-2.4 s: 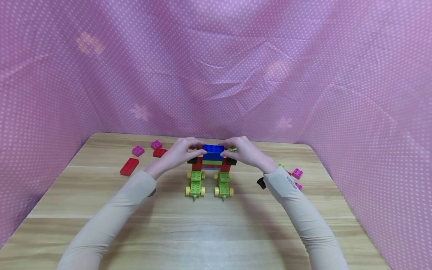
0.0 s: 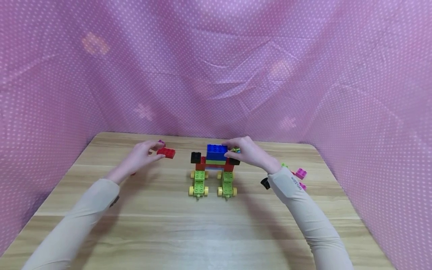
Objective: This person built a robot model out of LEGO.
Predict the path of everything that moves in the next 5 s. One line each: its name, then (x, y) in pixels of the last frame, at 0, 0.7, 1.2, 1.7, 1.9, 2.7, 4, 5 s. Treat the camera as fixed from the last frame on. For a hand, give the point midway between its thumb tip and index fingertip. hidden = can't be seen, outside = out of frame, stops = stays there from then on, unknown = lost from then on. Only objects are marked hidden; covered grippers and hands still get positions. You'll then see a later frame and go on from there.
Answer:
red 2x4 LEGO brick: (166, 153) (167, 154) (166, 159) (166, 160) (165, 160) (165, 158) (191, 132) (207, 141)
left hand: (162, 149) (167, 154) (167, 158) (163, 159) (161, 161) (161, 157) (183, 131) (200, 141)

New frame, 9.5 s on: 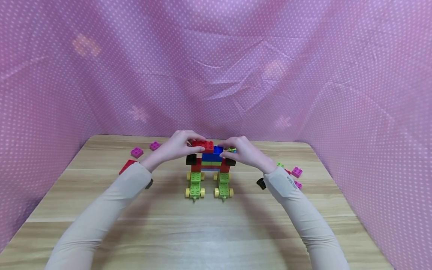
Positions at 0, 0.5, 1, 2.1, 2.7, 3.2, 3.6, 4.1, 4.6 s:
red 2x4 LEGO brick: hidden hidden hidden (273, 174) (271, 171) (268, 174) (267, 176) (267, 177) (263, 171)
left hand: (202, 145) (203, 145) (202, 146) (192, 145) stops
right hand: (216, 151) (215, 151) (216, 151) (249, 151) (262, 171) (259, 172) (259, 175) (260, 177) (256, 171)

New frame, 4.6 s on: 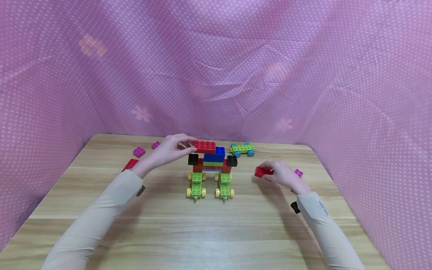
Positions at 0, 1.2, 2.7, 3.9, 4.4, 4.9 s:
red 2x4 LEGO brick: (265, 173) (243, 146) (226, 147) stops
right hand: (258, 172) (236, 148) (218, 149) stops

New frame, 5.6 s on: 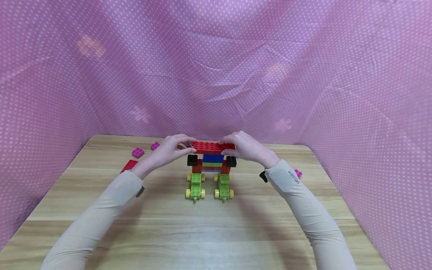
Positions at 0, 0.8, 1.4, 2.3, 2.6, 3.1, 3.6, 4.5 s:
red 2x4 LEGO brick: (129, 166) (129, 166) (129, 166) (129, 166) (130, 168) (136, 169) (138, 167) (163, 139)
left hand: (193, 147) (193, 147) (183, 147) (134, 156) (128, 166) (130, 171) (132, 167) (152, 138)
right hand: (217, 150) (222, 149) (227, 149) stops

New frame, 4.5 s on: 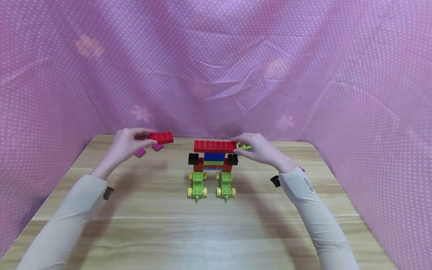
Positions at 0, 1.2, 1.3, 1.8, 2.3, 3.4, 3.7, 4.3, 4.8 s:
red 2x4 LEGO brick: (161, 138) (211, 137) (212, 138) (215, 140) stops
left hand: (153, 138) (202, 137) (204, 137) (207, 139) stops
right hand: (230, 147) (230, 147) (230, 147) (229, 147) (220, 140) stops

